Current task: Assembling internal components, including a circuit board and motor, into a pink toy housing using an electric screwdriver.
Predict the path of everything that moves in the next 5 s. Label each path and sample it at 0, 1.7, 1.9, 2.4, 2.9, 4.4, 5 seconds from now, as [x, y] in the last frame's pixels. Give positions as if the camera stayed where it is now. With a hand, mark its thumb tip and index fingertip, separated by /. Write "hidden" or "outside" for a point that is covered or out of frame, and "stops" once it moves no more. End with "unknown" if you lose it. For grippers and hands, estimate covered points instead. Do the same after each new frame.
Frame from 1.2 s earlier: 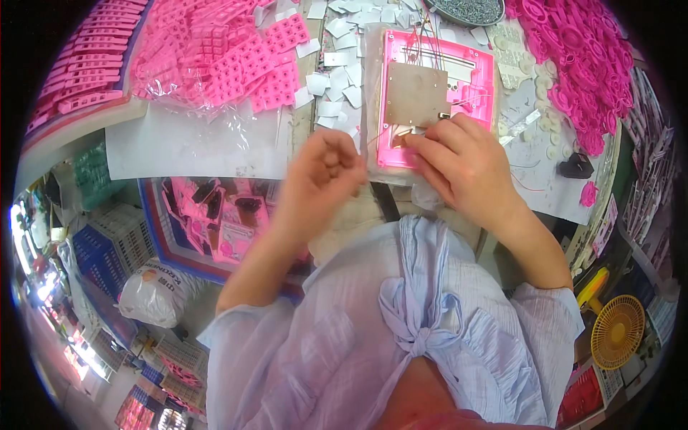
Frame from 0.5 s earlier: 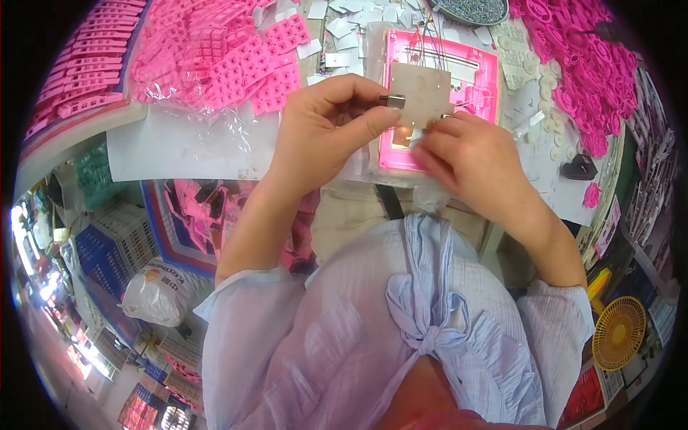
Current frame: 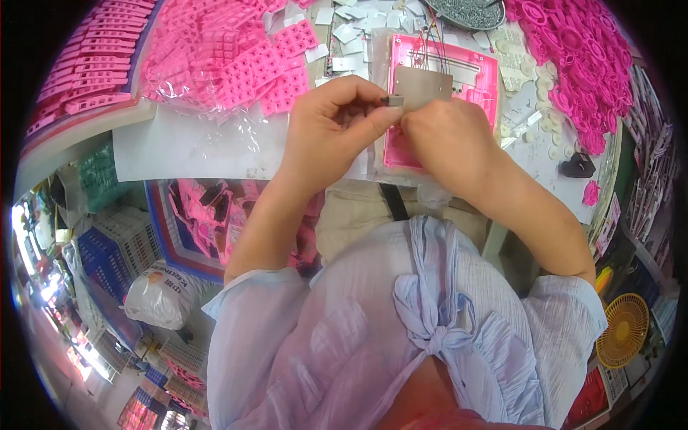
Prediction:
left hand: [392, 116]/[386, 102] [435, 189]/[466, 171] [432, 189]/[463, 172] [426, 45]/[405, 25] [426, 53]/[434, 45] [439, 74]/[432, 67] [443, 74]/[440, 67]
right hand: [417, 138]/[422, 140] [484, 192]/[477, 172] [488, 133]/[481, 114] [441, 61]/[446, 58] [460, 37]/[446, 14] [460, 87]/[467, 80] [471, 110]/[463, 96]

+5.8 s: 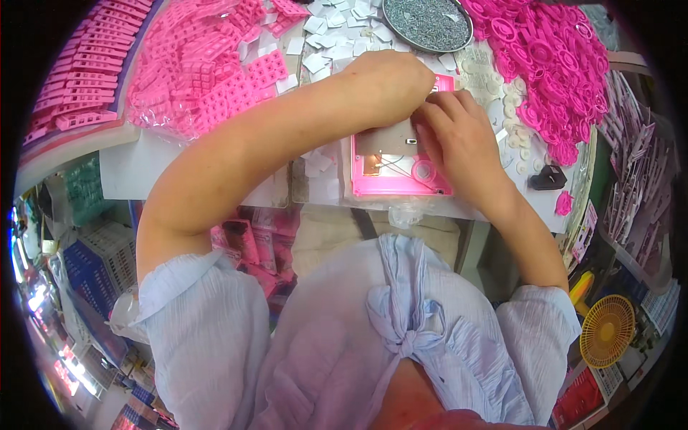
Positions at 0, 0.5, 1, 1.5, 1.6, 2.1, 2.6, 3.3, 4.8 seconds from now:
black plastic motor module: hidden hidden hidden outside outside [441, 68] [401, 121] [391, 125] [400, 126]
gray electric screwdriver: [612, 61] [612, 61] [612, 61] [612, 61] [612, 61] [612, 61] [612, 61] hidden [574, 35]
left hand: [408, 94]/[400, 91] [390, 64]/[378, 54] [392, 106]/[387, 98] [385, 126]/[393, 115] [383, 127]/[391, 117] [363, 103]/[360, 93] [378, 106]/[376, 96] [377, 118]/[381, 102] [443, 16]/[435, 14]
right hand: [421, 125]/[419, 110] [436, 135]/[428, 122] [416, 108]/[417, 96] outside outside [453, 86]/[447, 56] [423, 144]/[414, 99] [421, 143]/[408, 115] unknown

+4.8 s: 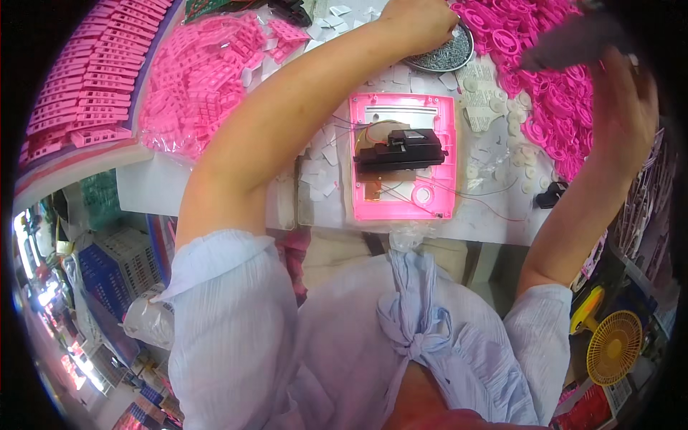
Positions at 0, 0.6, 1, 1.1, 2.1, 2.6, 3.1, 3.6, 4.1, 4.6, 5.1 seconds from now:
black plastic motor module: [401, 152] [401, 152] [417, 147] [416, 148] [414, 147] [405, 153] [404, 152] [404, 151] [412, 112] [403, 107] [406, 108]
gray electric screwdriver: [575, 43] [536, 13] [605, 203] [601, 213] [598, 187] [563, 164] [558, 161] [537, 119] hidden [609, 47] [622, 95]
left hand: [443, 30]/[435, 29] [429, 19]/[420, 15] [415, 165]/[422, 157] [411, 172]/[414, 165] [413, 171]/[405, 157] [391, 178]/[385, 145] [393, 176]/[385, 142] [386, 173]/[384, 142] [384, 161]/[363, 114] [393, 160]/[386, 110] [409, 54]/[403, 46]

